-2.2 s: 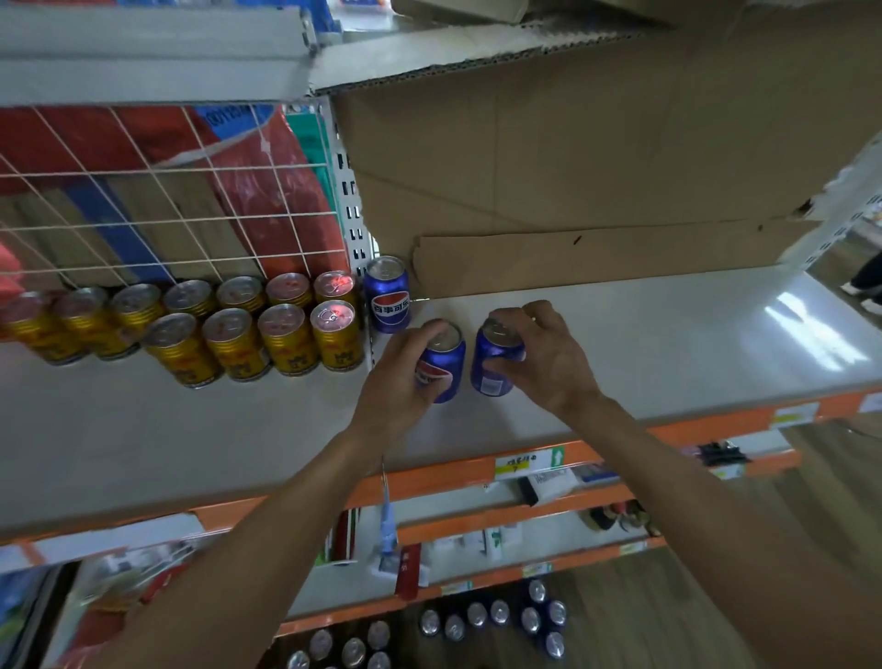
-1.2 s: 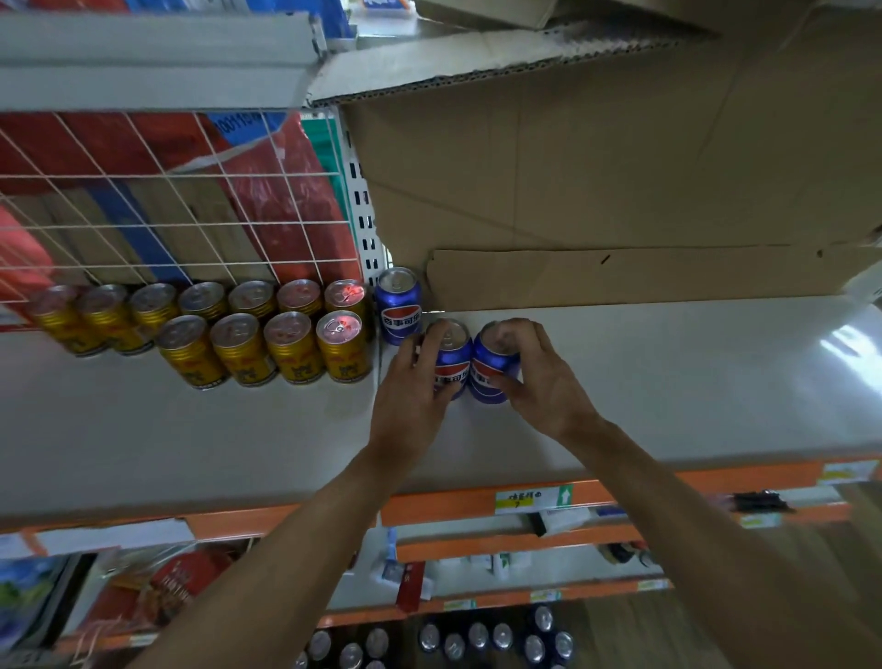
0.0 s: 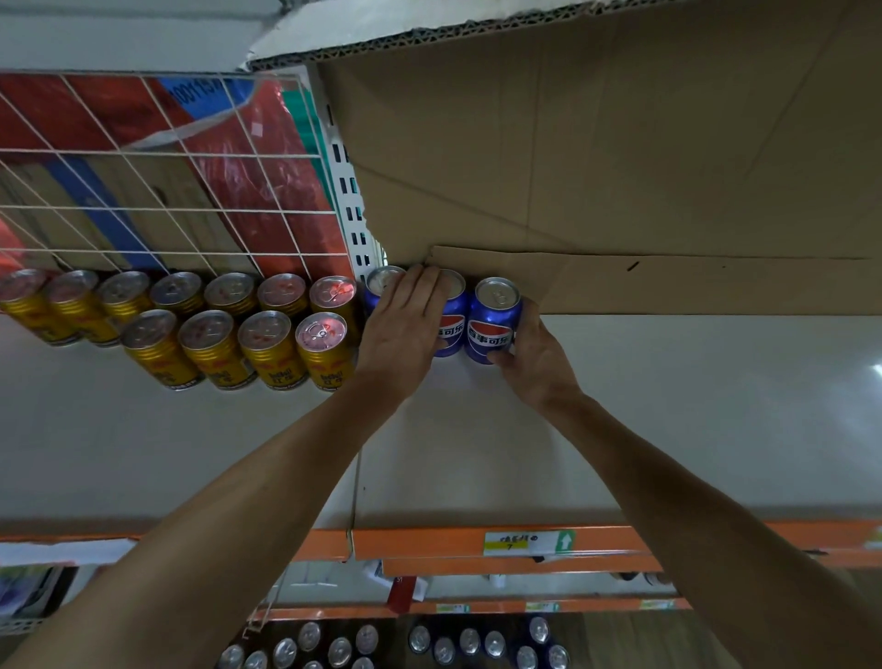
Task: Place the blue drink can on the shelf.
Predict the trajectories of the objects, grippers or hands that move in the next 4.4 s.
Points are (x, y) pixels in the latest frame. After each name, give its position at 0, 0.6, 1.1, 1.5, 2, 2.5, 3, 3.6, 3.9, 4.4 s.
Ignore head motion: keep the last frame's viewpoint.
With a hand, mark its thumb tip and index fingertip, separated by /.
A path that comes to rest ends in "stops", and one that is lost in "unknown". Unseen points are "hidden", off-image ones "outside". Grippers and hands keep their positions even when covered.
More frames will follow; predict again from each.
left hand: (430, 346)/(437, 277) (438, 344)/(440, 276) (421, 400)/(411, 328) (363, 499)/(348, 433) outside outside outside outside outside outside
right hand: (487, 352)/(507, 300) (489, 345)/(510, 294) (505, 390)/(519, 329) (435, 467)/(434, 396) outside/(70, 657) outside outside outside outside outside

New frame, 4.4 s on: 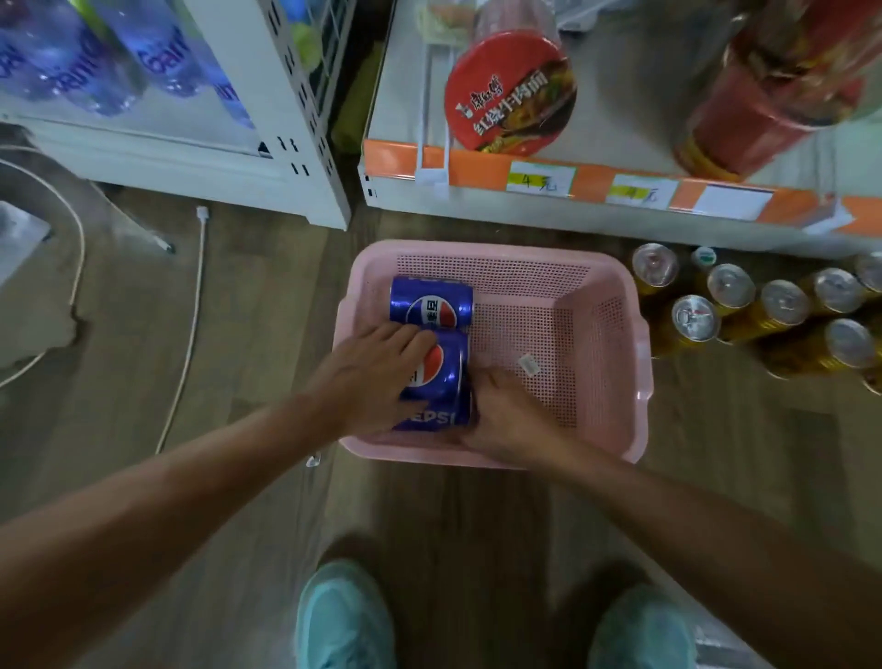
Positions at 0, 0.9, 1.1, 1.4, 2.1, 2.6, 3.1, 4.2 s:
blue Pepsi can: (431, 366) (542, 226) (604, 184) outside hidden hidden hidden hidden
blue Pepsi can: (433, 411) (683, 295) (792, 245) hidden hidden hidden hidden hidden
left hand: (428, 412)/(431, 342) (571, 243)/(512, 198) (623, 197)/(565, 155) (765, 102)/(689, 24) unknown
right hand: (426, 431)/(449, 368) (614, 278)/(609, 237) (675, 227)/(651, 225) outside/(796, 145) unknown

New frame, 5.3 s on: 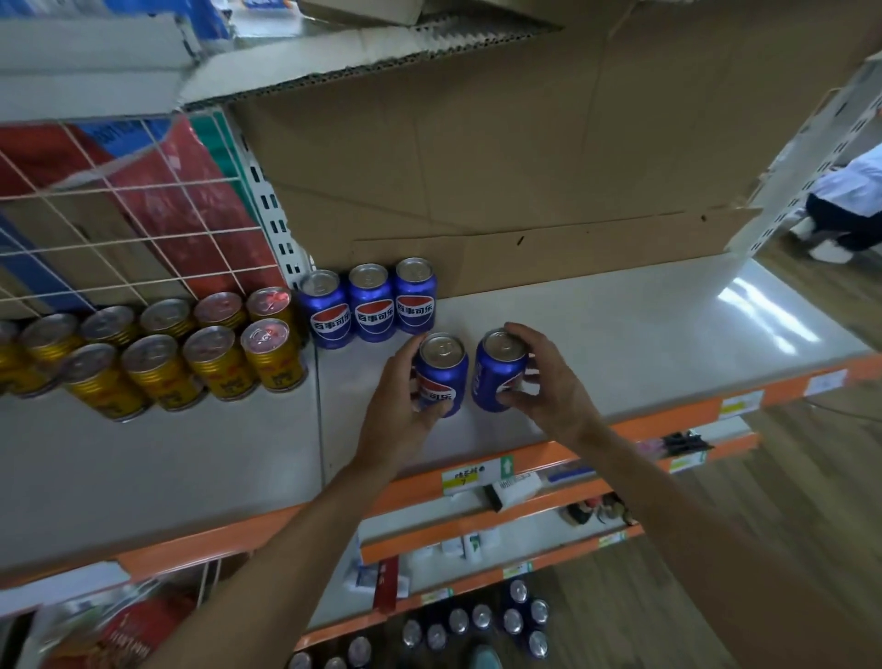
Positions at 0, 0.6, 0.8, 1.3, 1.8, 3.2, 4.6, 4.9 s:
blue Pepsi can: (440, 374) (453, 364) (470, 349) (478, 304) (468, 284) (464, 296) hidden hidden
blue Pepsi can: (499, 370) (504, 361) (518, 346) (518, 302) (505, 277) (506, 291) hidden hidden
left hand: (451, 399)/(426, 335) (462, 390)/(442, 330) (472, 378)/(460, 319) (467, 335)/(459, 279) (457, 316)/(448, 262) (423, 449)/(410, 387) outside outside
right hand: (500, 396)/(510, 331) (492, 391)/(510, 327) (504, 376)/(518, 316) (508, 332)/(511, 276) (497, 309)/(497, 256) (485, 438)/(480, 374) outside outside

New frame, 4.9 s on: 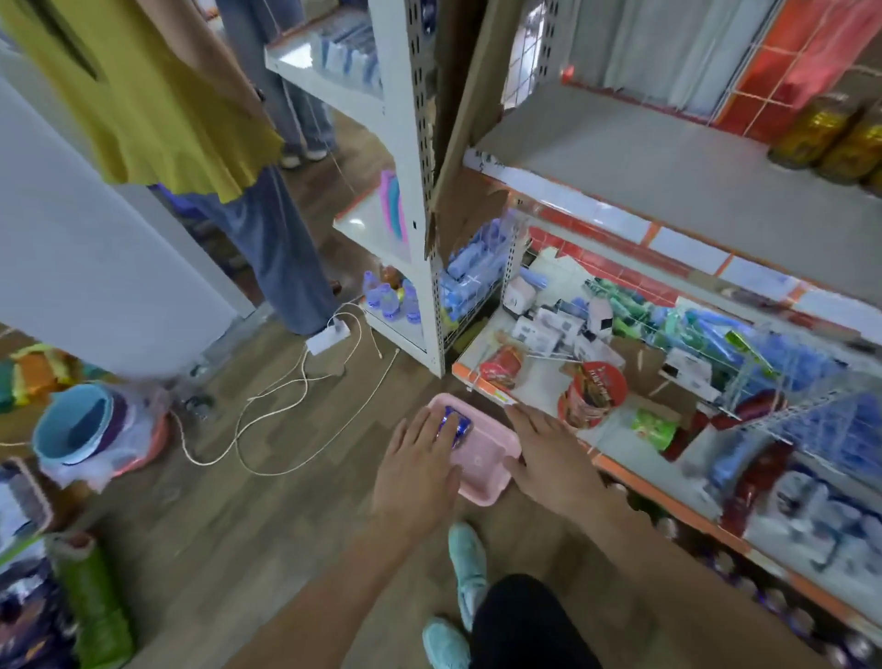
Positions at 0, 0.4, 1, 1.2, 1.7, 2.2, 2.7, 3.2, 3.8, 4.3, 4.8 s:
blue Pepsi can: (456, 422) (456, 422) (456, 422) (456, 422) (457, 423) (459, 425) (455, 417) (460, 425) (475, 428) (632, 496) outside
blue Pepsi can: hidden (446, 429) (446, 429) (446, 429) (441, 437) (445, 441) (465, 439) (473, 451) (501, 479) (689, 624) outside
left hand: (456, 462)/(459, 406) (430, 410)/(439, 377) (424, 417)/(443, 397) (428, 433)/(446, 415) (455, 426)/(467, 413) (454, 433)/(464, 417) (462, 421)/(463, 407) (471, 425)/(472, 415) (490, 439)/(493, 419) (673, 532)/(676, 480) outside
right hand: (499, 449)/(506, 397) (471, 404)/(484, 374) (441, 433)/(464, 419) (442, 442)/(460, 431) (438, 445)/(457, 435) (441, 446)/(457, 434) (467, 432)/(479, 429) (476, 436)/(484, 438) (503, 455)/(517, 468) (683, 574)/(721, 592) outside

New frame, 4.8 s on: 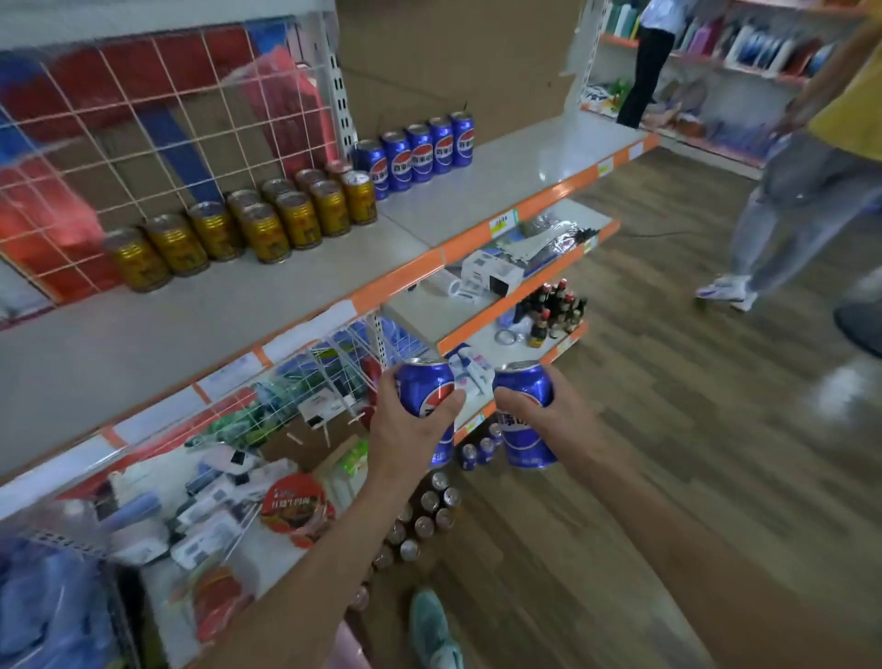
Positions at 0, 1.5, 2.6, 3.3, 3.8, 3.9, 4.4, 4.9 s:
blue Pepsi can: (427, 410) (443, 187) (432, 191) (397, 184) (393, 184) stops
blue Pepsi can: (525, 414) (480, 170) (457, 175) (425, 168) (417, 168) stops
left hand: (463, 391)/(420, 366) (462, 188)/(441, 161) (445, 197)/(431, 164) (407, 196)/(395, 158) (404, 200)/(390, 159) (404, 199)/(389, 159) (405, 190)/(390, 151) (432, 200)/(413, 158)
right hand: (499, 395)/(513, 378) (469, 184)/(465, 163) (463, 191)/(438, 150) (435, 186)/(417, 148) (426, 184)/(411, 147) (424, 186)/(410, 148) (423, 185)/(410, 147) (452, 196)/(444, 150)

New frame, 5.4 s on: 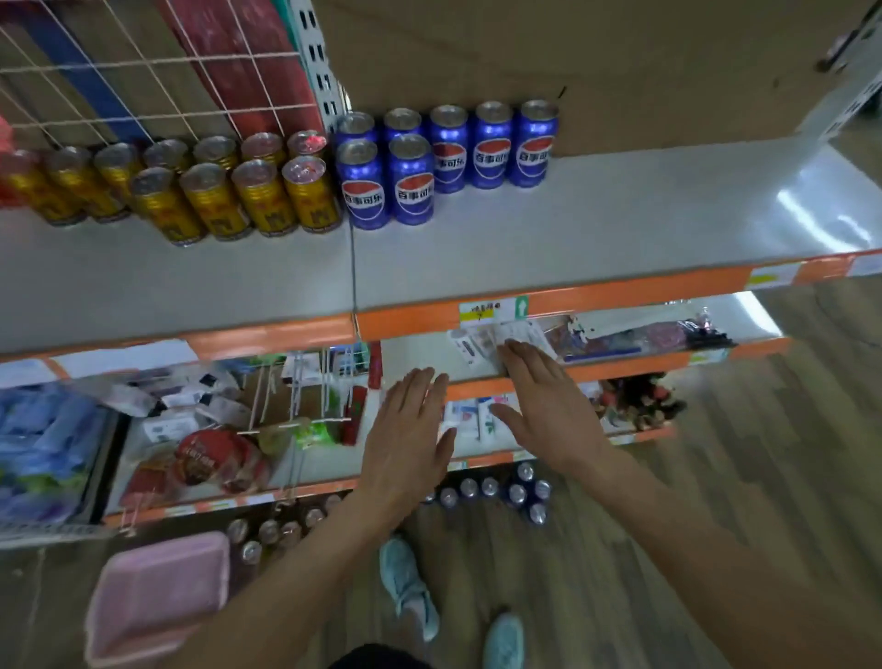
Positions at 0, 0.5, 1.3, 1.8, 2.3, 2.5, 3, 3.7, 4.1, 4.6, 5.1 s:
blue Pepsi can: (429, 495) (429, 495) (429, 495) (427, 498) (431, 485) (430, 477) (442, 512) (524, 460) (488, 318) (465, 221) (475, 193)
blue Pepsi can: (448, 498) (448, 498) (448, 498) (446, 497) (457, 479) (460, 478) (484, 513) (584, 446) (565, 328) (528, 235) (519, 201)
left hand: (450, 429)/(441, 377) (454, 566)/(444, 515) (433, 511)/(433, 478) (435, 507)/(430, 484) (440, 483)/(430, 461) (442, 473)/(430, 453) (458, 497)/(446, 483) (545, 428)/(517, 407) (518, 282)/(477, 260) (497, 216)/(467, 180) (498, 206)/(468, 153)
right hand: (494, 407)/(505, 348) (494, 547)/(496, 495) (450, 516)/(447, 481) (443, 509)/(441, 483) (447, 477)/(450, 461) (450, 472)/(453, 458) (472, 498)/(475, 490) (563, 422)/(564, 405) (541, 302)/(552, 281) (505, 229)/(523, 200) (506, 220)/(516, 169)

